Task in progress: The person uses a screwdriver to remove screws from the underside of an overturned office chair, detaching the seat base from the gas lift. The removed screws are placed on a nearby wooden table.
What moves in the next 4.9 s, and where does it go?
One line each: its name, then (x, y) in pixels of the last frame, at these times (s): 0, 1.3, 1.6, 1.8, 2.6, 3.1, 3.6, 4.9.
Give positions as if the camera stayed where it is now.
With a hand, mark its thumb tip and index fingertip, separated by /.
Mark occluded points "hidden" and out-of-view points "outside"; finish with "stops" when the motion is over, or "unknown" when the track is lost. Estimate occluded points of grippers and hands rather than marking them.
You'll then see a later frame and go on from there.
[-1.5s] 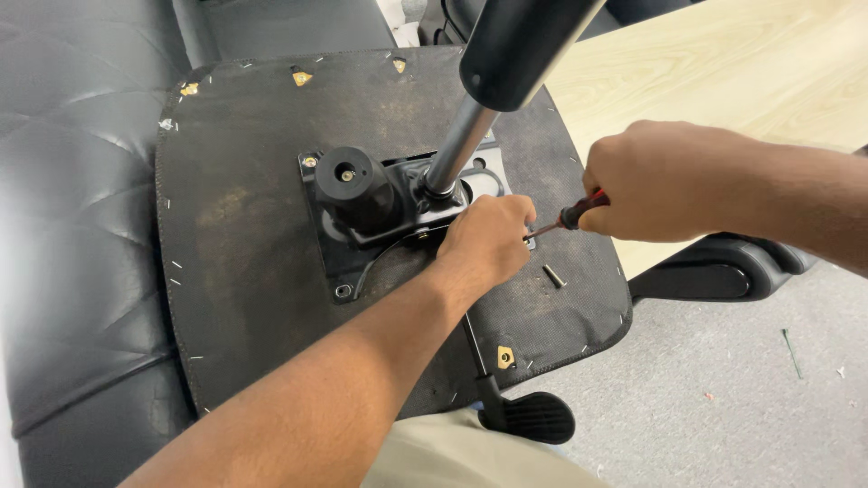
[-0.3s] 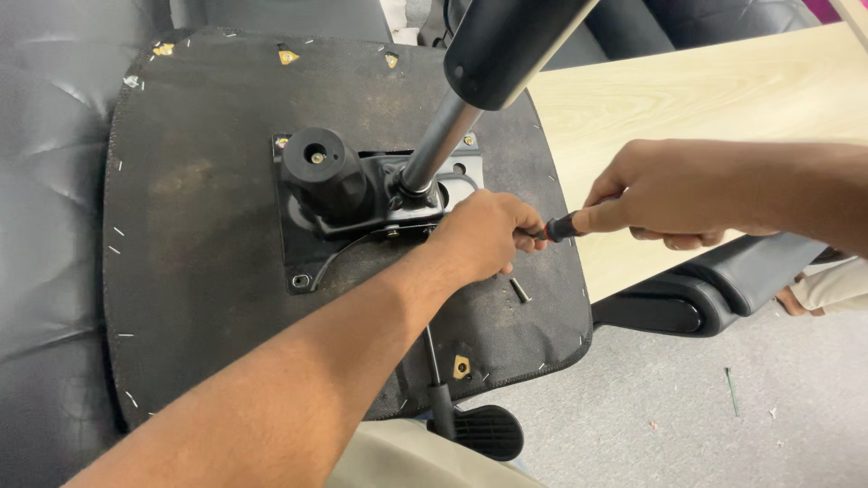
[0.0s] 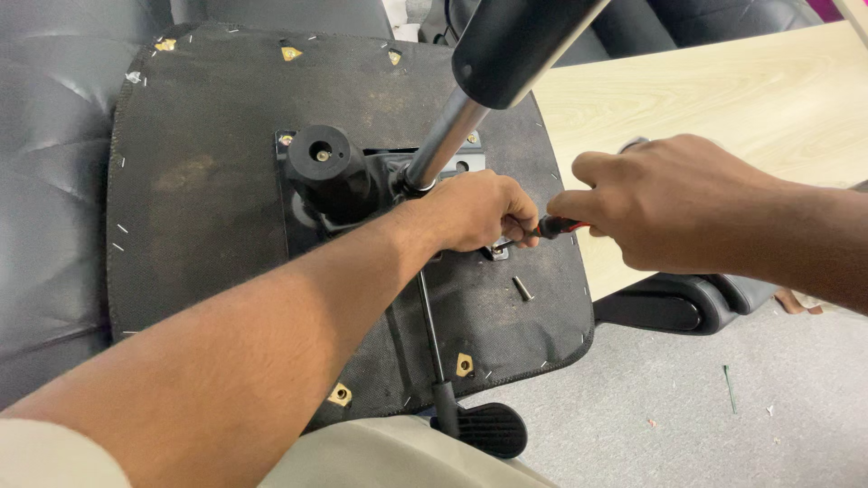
red and black screwdriver: (556, 226) (571, 211) (574, 215) (575, 210) (578, 222) (577, 225) stops
left hand: (515, 232)/(534, 240) (517, 233)/(526, 248) (513, 241)/(522, 247) (515, 241)/(525, 243) (510, 249)/(513, 243) (510, 254)/(508, 250) (511, 255)/(504, 250) (508, 252)/(502, 245)
right hand: (595, 239)/(560, 206) (605, 220)/(608, 208) (592, 228)/(588, 190) (608, 209)/(609, 202) (616, 240)/(597, 203) (607, 237)/(581, 214) (590, 242)/(557, 215) (586, 231)/(597, 226)

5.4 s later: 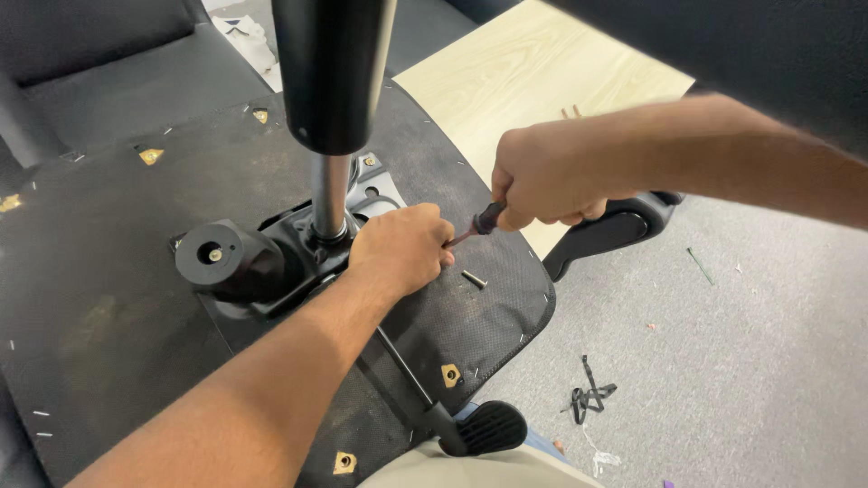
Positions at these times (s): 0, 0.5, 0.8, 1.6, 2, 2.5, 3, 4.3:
right hand: (510, 226)/(512, 212) (504, 214)/(526, 209) (514, 224)/(494, 204) (506, 208)/(513, 198) (510, 201)/(514, 193) (511, 193)/(525, 183) (524, 207)/(514, 177) (554, 212)/(505, 193)

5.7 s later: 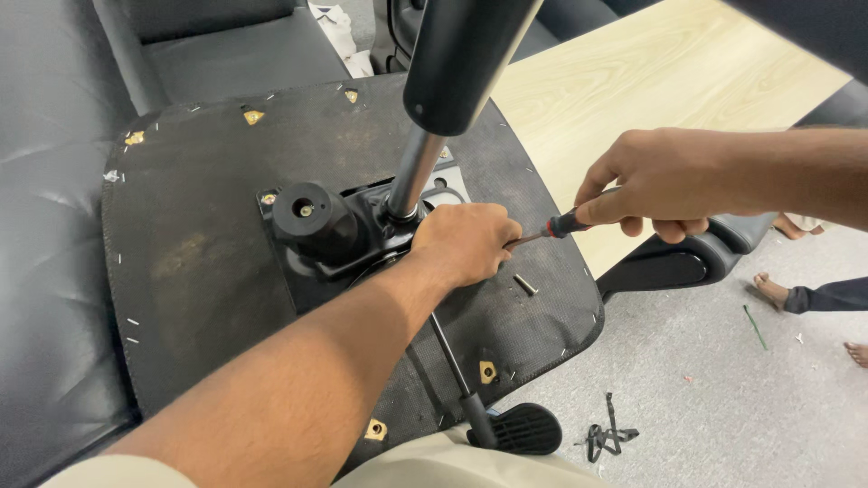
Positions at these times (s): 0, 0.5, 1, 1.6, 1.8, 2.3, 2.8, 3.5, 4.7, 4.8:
red and black screwdriver: (566, 224) (560, 213) (555, 215) (544, 207) (540, 215) (544, 210) (532, 217) (547, 229) (540, 228) (539, 228)
left hand: (510, 256)/(506, 249) (512, 257)/(506, 245) (503, 236)/(528, 228) (510, 226)/(524, 223) (506, 233)/(526, 225) (539, 248)/(539, 211) (548, 233)/(528, 230) (564, 244)/(538, 231) (546, 251)/(527, 229) (539, 250)/(522, 229)
right hand: (583, 222)/(588, 215) (581, 221)/(577, 210) (579, 225)/(575, 208) (557, 204)/(583, 183) (557, 224)/(586, 203) (550, 230)/(593, 212) (555, 243)/(563, 234) (558, 244)/(591, 234) (593, 238)/(557, 226) (599, 236)/(545, 225)

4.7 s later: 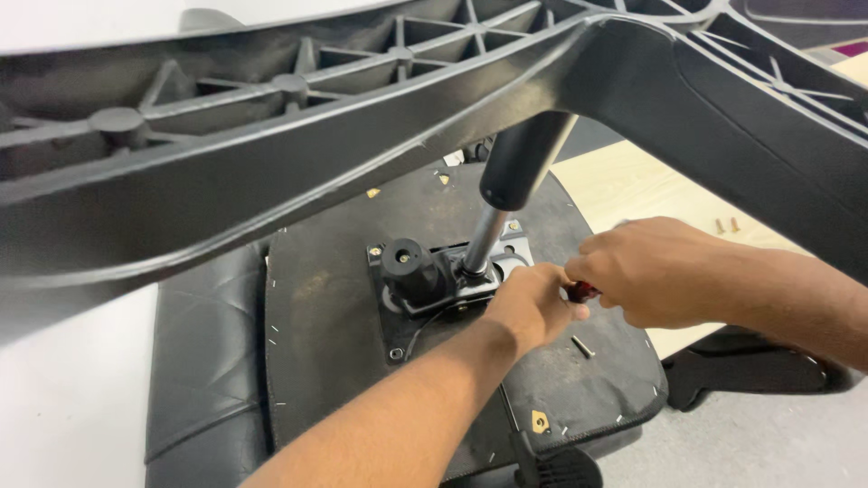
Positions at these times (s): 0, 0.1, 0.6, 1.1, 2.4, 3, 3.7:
red and black screwdriver: (579, 290) (579, 290) (577, 288) (545, 258) (509, 266) (508, 276) (525, 278)
left hand: (587, 312)/(571, 291) (580, 310)/(566, 291) (577, 304)/(566, 299) (549, 264)/(536, 260) (509, 288)/(493, 293) (491, 317)/(482, 315) (483, 321)/(467, 318)
right hand: (624, 301)/(592, 289) (630, 300)/(581, 288) (621, 299)/(580, 291) (578, 256)/(568, 253) (532, 261)/(523, 246) (565, 273)/(557, 272) (593, 286)/(560, 277)

